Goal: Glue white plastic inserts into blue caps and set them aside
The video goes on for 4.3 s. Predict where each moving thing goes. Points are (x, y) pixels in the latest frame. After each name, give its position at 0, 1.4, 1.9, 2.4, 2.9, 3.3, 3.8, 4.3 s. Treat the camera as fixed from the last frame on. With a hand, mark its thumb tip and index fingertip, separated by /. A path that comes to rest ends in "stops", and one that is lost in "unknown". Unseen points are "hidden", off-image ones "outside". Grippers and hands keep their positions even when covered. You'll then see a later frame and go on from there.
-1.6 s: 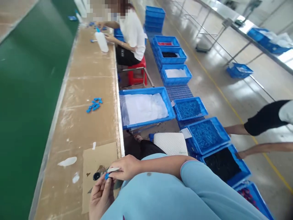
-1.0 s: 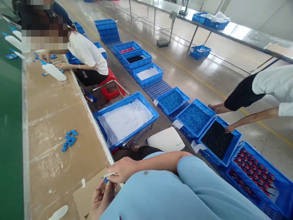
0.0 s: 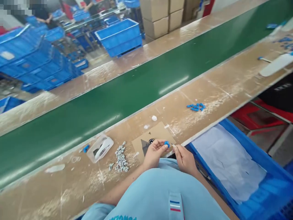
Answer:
small white-handled blade tool: (174, 147) (176, 136) (174, 137) (175, 137) (175, 138) (179, 130) (197, 119) (200, 109)
small blue plastic cap: (167, 144) (170, 136) (170, 135) (171, 137) (170, 137) (165, 138) (163, 134) (167, 132)
left hand: (169, 145)/(166, 143) (173, 136)/(169, 136) (173, 135)/(169, 136) (173, 137)/(169, 138) (173, 138)/(168, 138) (168, 137)/(164, 139) (165, 135)/(164, 135) (167, 134)/(167, 132)
right hand: (176, 148)/(172, 153) (175, 135)/(179, 144) (175, 138)/(173, 140) (176, 136)/(179, 144) (177, 136)/(179, 144) (179, 130)/(178, 136) (195, 118)/(195, 120) (196, 111)/(197, 110)

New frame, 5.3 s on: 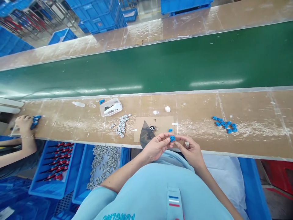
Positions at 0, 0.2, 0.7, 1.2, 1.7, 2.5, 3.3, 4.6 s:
small white-handled blade tool: (186, 144) (182, 143) (167, 140) (169, 141) (169, 141) (170, 147) (168, 146) (169, 144)
small blue plastic cap: (173, 139) (168, 139) (157, 139) (162, 141) (163, 140) (164, 145) (163, 145) (163, 141)
left hand: (172, 139)/(173, 136) (168, 140)/(168, 137) (160, 140)/(159, 137) (164, 141)/(163, 138) (166, 142)/(164, 139) (167, 148)/(164, 144) (166, 147)/(163, 143) (165, 143)/(163, 140)
right hand: (175, 142)/(174, 139) (171, 141)/(171, 138) (168, 142)/(168, 151) (170, 142)/(170, 150) (170, 142)/(171, 151) (169, 147)/(168, 154) (167, 146)/(170, 156) (169, 144)/(170, 152)

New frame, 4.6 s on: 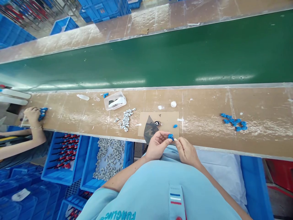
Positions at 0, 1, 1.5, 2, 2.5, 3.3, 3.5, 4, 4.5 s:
small white-handled blade tool: (176, 140) (192, 143) (190, 149) (191, 148) (190, 144) (245, 132) (237, 134) (199, 139) (187, 138)
small blue plastic cap: (171, 137) (172, 137) (175, 141) (176, 140) (176, 134) (169, 126) stops
small blue plastic cap: hidden hidden hidden hidden hidden (237, 128) (224, 127) (184, 136) (175, 137)
left hand: (173, 139)/(169, 135) (173, 139)/(172, 135) (175, 140)/(176, 137) (176, 140)/(178, 137) (175, 136)/(176, 133) (172, 135)/(171, 130) (177, 136)/(177, 133) (188, 141)/(187, 133) (179, 140)/(176, 134)
right hand: (176, 140)/(177, 147) (184, 138)/(180, 137) (177, 144)/(177, 139) (178, 142)/(177, 139) (184, 141)/(182, 138) (234, 128)/(234, 127) (222, 127)/(220, 127) (188, 138)/(183, 139) (188, 138)/(184, 141)

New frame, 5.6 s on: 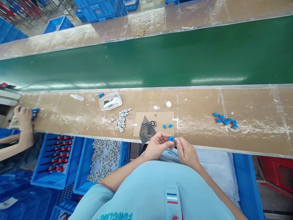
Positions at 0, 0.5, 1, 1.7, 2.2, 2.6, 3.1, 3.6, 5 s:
right hand: (178, 141)/(175, 147) (176, 143)/(175, 149) (174, 145)/(174, 151) (177, 143)/(176, 149) (174, 144)/(173, 149) (176, 145)/(182, 154) (179, 144)/(178, 151) (176, 143)/(175, 149) (181, 141)/(178, 149)

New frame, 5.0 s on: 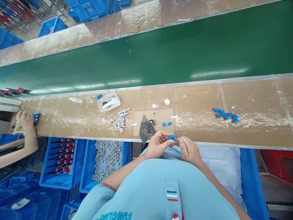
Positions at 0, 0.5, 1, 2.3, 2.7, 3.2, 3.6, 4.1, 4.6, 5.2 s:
small white-handled blade tool: (178, 140) (176, 141) (177, 141) (195, 133) (177, 142) (177, 144) (203, 140) (177, 144) (177, 144) (195, 138)
right hand: (180, 139)/(177, 147) (178, 141)/(175, 147) (179, 140)/(176, 148) (191, 136)/(190, 145) (177, 142)/(179, 150) (179, 144)/(179, 152) (199, 140)/(198, 148) (179, 144)/(179, 152) (178, 144)/(179, 151) (191, 139)/(190, 148)

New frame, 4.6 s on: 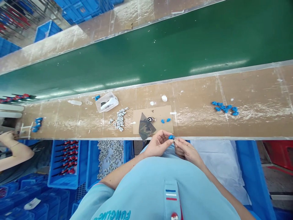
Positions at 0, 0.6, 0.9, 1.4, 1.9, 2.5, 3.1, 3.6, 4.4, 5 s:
small white-handled blade tool: (175, 140) (193, 133) (183, 139) (177, 140) (177, 141) (188, 137) (177, 141) (190, 135) (188, 147) (184, 142)
right hand: (175, 139)/(177, 147) (188, 134)/(188, 143) (183, 138)/(181, 145) (178, 140)/(179, 148) (177, 139)/(178, 147) (191, 136)/(188, 141) (180, 139)/(179, 148) (189, 133)/(188, 143) (177, 143)/(176, 139) (177, 141)/(176, 145)

